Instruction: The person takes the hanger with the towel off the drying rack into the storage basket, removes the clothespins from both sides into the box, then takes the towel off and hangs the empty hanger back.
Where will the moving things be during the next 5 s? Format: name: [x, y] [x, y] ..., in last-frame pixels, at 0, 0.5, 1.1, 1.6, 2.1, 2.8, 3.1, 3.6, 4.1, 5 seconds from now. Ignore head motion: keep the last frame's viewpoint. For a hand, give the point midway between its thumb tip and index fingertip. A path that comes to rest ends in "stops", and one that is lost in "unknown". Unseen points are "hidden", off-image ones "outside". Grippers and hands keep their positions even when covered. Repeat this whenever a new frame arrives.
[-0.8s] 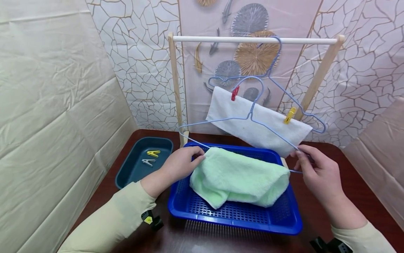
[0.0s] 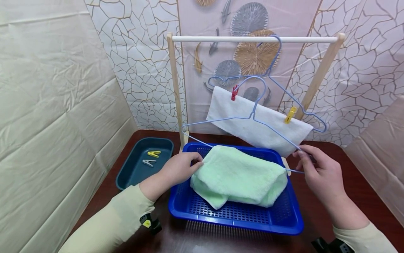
light green towel: [239, 177] [237, 176] [234, 187] stops
blue wire hanger: [252, 119] [255, 117] [256, 117] [257, 116] [254, 109] [259, 80] [253, 69] [246, 60] [235, 66] [226, 76]
left hand: [208, 164] [207, 169] [207, 170] [206, 169] [200, 154] [182, 110] [179, 100] [181, 95] [182, 96] [182, 98]
right hand: [300, 151] [302, 151] [303, 151] [304, 149] [305, 139] [310, 113] [301, 101] [288, 92] [275, 95] [266, 103]

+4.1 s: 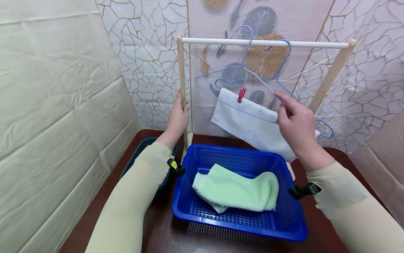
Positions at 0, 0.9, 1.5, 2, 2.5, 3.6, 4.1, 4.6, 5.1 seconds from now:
blue wire hanger: [242, 68] [233, 78] stops
white towel: [260, 125] [260, 125] [260, 125] [260, 125] [260, 125] [263, 126] [263, 127] [266, 129] [269, 128]
right hand: [283, 99] [273, 106] [275, 111] [282, 115] [304, 114] [312, 116] [310, 114] [314, 112] [318, 112]

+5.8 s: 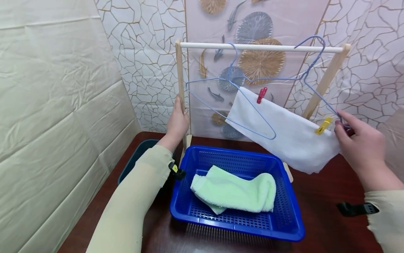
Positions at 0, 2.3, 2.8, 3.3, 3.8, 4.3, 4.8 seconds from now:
blue notched wire hanger: [303, 79] hidden hidden hidden [279, 121] [264, 119] [260, 119]
white towel: [283, 132] hidden hidden hidden [264, 172] [253, 169] [251, 169]
red clothespin: [261, 95] hidden hidden hidden [231, 141] [221, 140] [217, 141]
yellow clothespin: [324, 126] hidden hidden hidden [315, 164] [301, 158] [297, 158]
left hand: [186, 103] [186, 108] [185, 111] [183, 118] [179, 128] [178, 133] [179, 137]

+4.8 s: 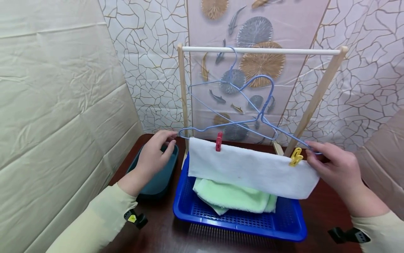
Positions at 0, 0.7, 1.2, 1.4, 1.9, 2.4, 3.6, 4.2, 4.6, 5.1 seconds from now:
blue notched wire hanger: [260, 119] [256, 117] [252, 118] [250, 117] [249, 118] [247, 119] [246, 119] [249, 117] stops
white towel: [252, 169] [249, 167] [247, 166] [245, 166] stops
red clothespin: [219, 141] [216, 139] [212, 139] [210, 139] [209, 141] [208, 142] [203, 141] [195, 140] [187, 142] [172, 145]
yellow clothespin: [296, 157] [292, 154] [288, 154] [286, 153] stops
left hand: [181, 138] [202, 143] [211, 140] [212, 138] [214, 137] [214, 142] [206, 137] [198, 136] [192, 140] [180, 146]
right hand: [310, 149] [306, 146] [301, 145] [300, 145] [297, 145] stops

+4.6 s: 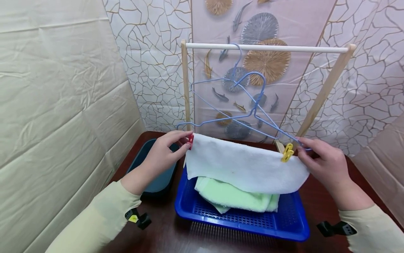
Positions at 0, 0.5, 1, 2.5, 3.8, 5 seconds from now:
red clothespin: [190, 141] [175, 143] [162, 150] hidden [152, 172] [152, 172]
left hand: [195, 139] [183, 144] [172, 150] [160, 172] [172, 155] [187, 155]

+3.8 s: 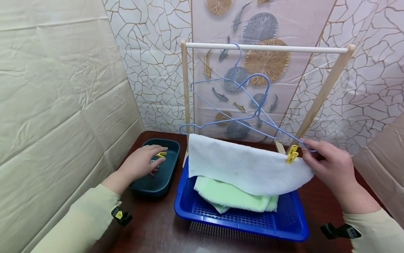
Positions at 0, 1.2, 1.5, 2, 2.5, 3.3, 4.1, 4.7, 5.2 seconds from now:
white towel: [249, 166] [249, 166] [248, 166] [248, 167] [252, 172] [258, 180] [258, 182] [259, 184] [263, 184]
left hand: [171, 154] [187, 155] [199, 154] [224, 154] [256, 152] [289, 152] [298, 154] stops

